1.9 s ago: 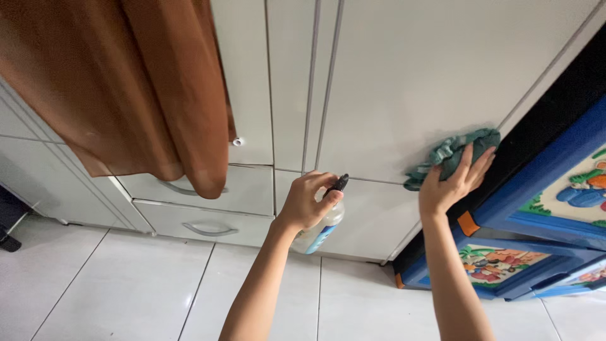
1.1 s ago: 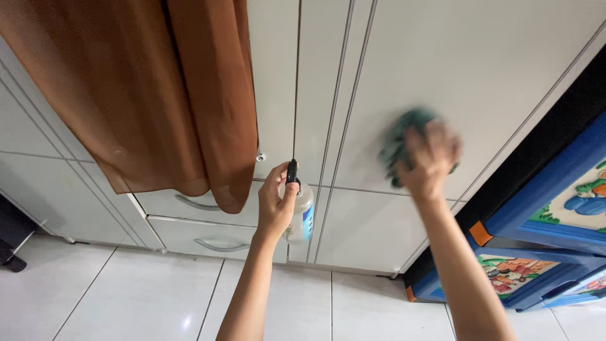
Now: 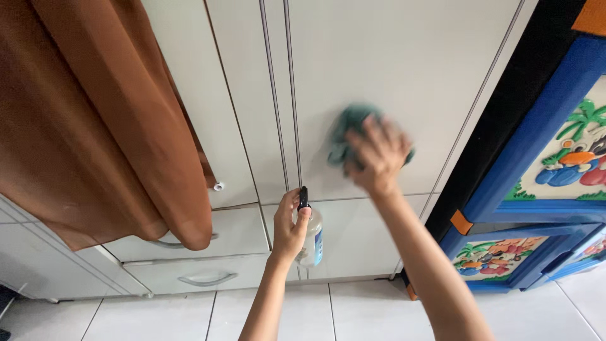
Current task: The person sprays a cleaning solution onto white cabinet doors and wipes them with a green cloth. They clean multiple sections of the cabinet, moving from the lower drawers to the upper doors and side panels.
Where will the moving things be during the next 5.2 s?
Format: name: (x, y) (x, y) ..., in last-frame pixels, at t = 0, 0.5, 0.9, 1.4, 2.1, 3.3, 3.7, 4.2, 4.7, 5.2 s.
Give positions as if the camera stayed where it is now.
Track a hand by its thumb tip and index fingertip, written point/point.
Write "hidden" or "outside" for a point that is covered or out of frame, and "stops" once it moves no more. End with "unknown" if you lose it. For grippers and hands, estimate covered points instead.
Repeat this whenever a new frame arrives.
clear spray bottle with black nozzle: (310, 234) (319, 236) (326, 236) (329, 235) (337, 236) (342, 249) (356, 250) (350, 267) (343, 266) (326, 273)
green striped cloth: (365, 139) (374, 167) (378, 156) (411, 134) (376, 172) (436, 125) (436, 151) (398, 239) (403, 197) (406, 196)
left hand: (308, 207)/(302, 190) (315, 211)/(309, 193) (324, 212)/(317, 193) (325, 207)/(321, 190) (336, 209)/(332, 190) (332, 216)/(337, 202) (354, 224)/(357, 208) (345, 239)/(347, 229) (336, 240)/(337, 226) (320, 249)/(321, 233)
right hand: (356, 158)/(350, 136) (366, 184)/(352, 167) (361, 174)/(361, 152) (399, 156)/(395, 127) (365, 194)/(356, 167) (422, 141)/(441, 105) (428, 164)/(448, 138) (390, 253)/(390, 231) (390, 208)/(391, 192) (401, 211)/(396, 189)

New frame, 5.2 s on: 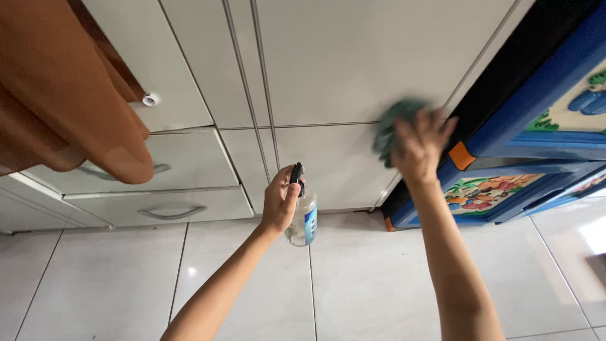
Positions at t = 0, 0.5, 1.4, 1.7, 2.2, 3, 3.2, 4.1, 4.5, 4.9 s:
clear spray bottle with black nozzle: (303, 212) (290, 205) (268, 198) (261, 199) (237, 205) (204, 226) (208, 226) (214, 228) (220, 235) (231, 231)
green striped cloth: (405, 131) (341, 166) (324, 165) (333, 134) (295, 138) (263, 130) (272, 170) (259, 177) (281, 211) (302, 157)
left hand: (297, 185)/(301, 168) (283, 176)/(284, 160) (258, 167)/(257, 153) (253, 167)/(254, 153) (225, 173)/(228, 160) (191, 196)/(194, 181) (194, 195)/(198, 180) (208, 204)/(211, 193) (214, 213)/(215, 202) (226, 207)/(230, 196)
right hand: (397, 148)/(396, 121) (333, 177)/(318, 167) (314, 180)/(300, 167) (328, 155)/(310, 137) (289, 152)/(272, 143) (260, 151)/(236, 135) (270, 183)/(246, 177) (247, 183)/(231, 180) (275, 232)/(260, 222) (296, 166)/(276, 161)

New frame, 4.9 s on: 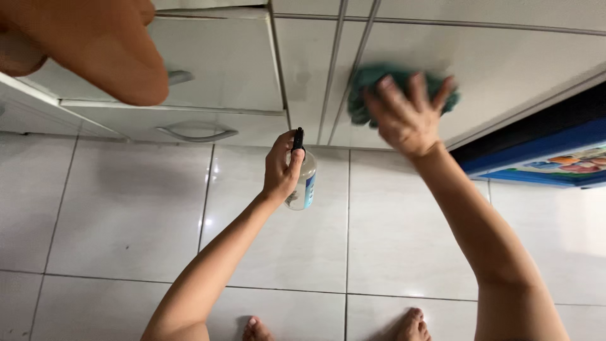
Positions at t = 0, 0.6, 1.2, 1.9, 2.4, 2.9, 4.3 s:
clear spray bottle with black nozzle: (303, 176) (316, 183) (337, 183) (350, 186) (369, 186) (359, 188) (343, 196)
green striped cloth: (398, 95) (357, 152) (430, 108) (396, 161) (435, 108) (518, 120) (408, 155)
left hand: (302, 149)/(301, 134) (313, 157)/(308, 140) (343, 157)/(339, 143) (353, 163)/(350, 148) (374, 161)/(370, 145) (356, 167)/(356, 150) (343, 175)/(339, 157)
right hand: (384, 106)/(364, 97) (351, 177)/(335, 163) (414, 112)/(400, 99) (389, 181)/(372, 168) (420, 118)/(429, 95) (518, 117)/(563, 114) (427, 154)/(433, 156)

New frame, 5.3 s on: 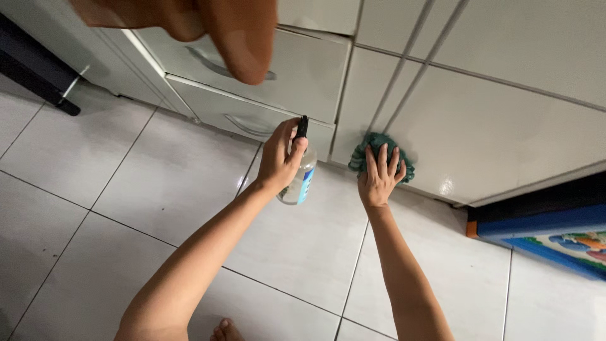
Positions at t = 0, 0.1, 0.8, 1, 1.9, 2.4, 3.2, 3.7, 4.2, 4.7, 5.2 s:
clear spray bottle with black nozzle: (300, 171) (295, 164) (277, 158) (265, 157) (209, 157) (226, 150) (230, 139) (203, 154) (203, 162) (221, 173) (242, 175)
green striped cloth: (381, 158) (373, 150) (367, 115) (385, 106) (223, 60) (302, 87) (261, 42) (232, 39) (237, 84) (305, 114) (366, 145)
left hand: (306, 136)/(303, 121) (298, 128)/(295, 115) (268, 129)/(272, 117) (258, 128)/(260, 117) (195, 130)/(196, 120) (216, 117)/(217, 105) (219, 105)/(219, 94) (183, 125)/(189, 114) (191, 132)/(191, 122) (211, 142)/(216, 133) (239, 142)/(241, 134)
right hand: (374, 167)/(369, 147) (367, 161)/(361, 140) (358, 131)/(340, 115) (375, 127)/(361, 108) (220, 81)/(192, 60) (300, 103)/(275, 88) (283, 43)/(262, 33) (225, 59)/(200, 40) (230, 104)/(209, 87) (299, 134)/(281, 122) (353, 160)/(343, 149)

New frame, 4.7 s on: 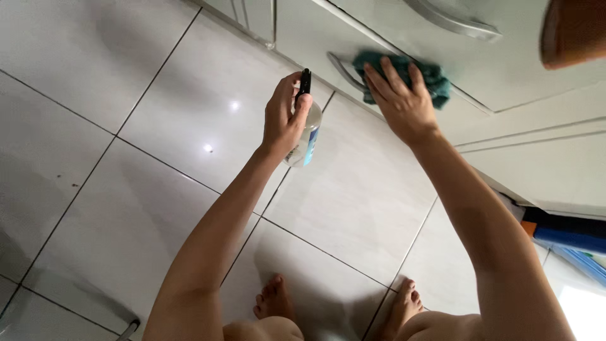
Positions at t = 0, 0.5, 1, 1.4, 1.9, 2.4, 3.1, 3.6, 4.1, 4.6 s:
clear spray bottle with black nozzle: (305, 130) (321, 135) (300, 138) (290, 133) (271, 114) (276, 111) (288, 115) (290, 121) (305, 146) (308, 243)
green striped cloth: (401, 80) (440, 128) (384, 114) (340, 67) (329, 21) (331, 31) (371, 51) (374, 67) (383, 96) (372, 156)
left hand: (309, 91)/(306, 76) (332, 97)/(328, 84) (301, 101)/(298, 91) (283, 97)/(280, 86) (257, 74)/(257, 64) (264, 73)/(265, 63) (284, 78)/(283, 68) (286, 80)/(286, 72) (282, 96)/(288, 89) (280, 176)/(293, 160)
right hand: (385, 99)/(368, 78) (418, 140)/(411, 125) (367, 127)/(359, 109) (326, 83)/(314, 61) (311, 44)/(296, 13) (316, 56)/(299, 33) (353, 76)/(335, 49) (358, 88)/(340, 66) (383, 109)/(364, 75) (379, 136)/(352, 128)

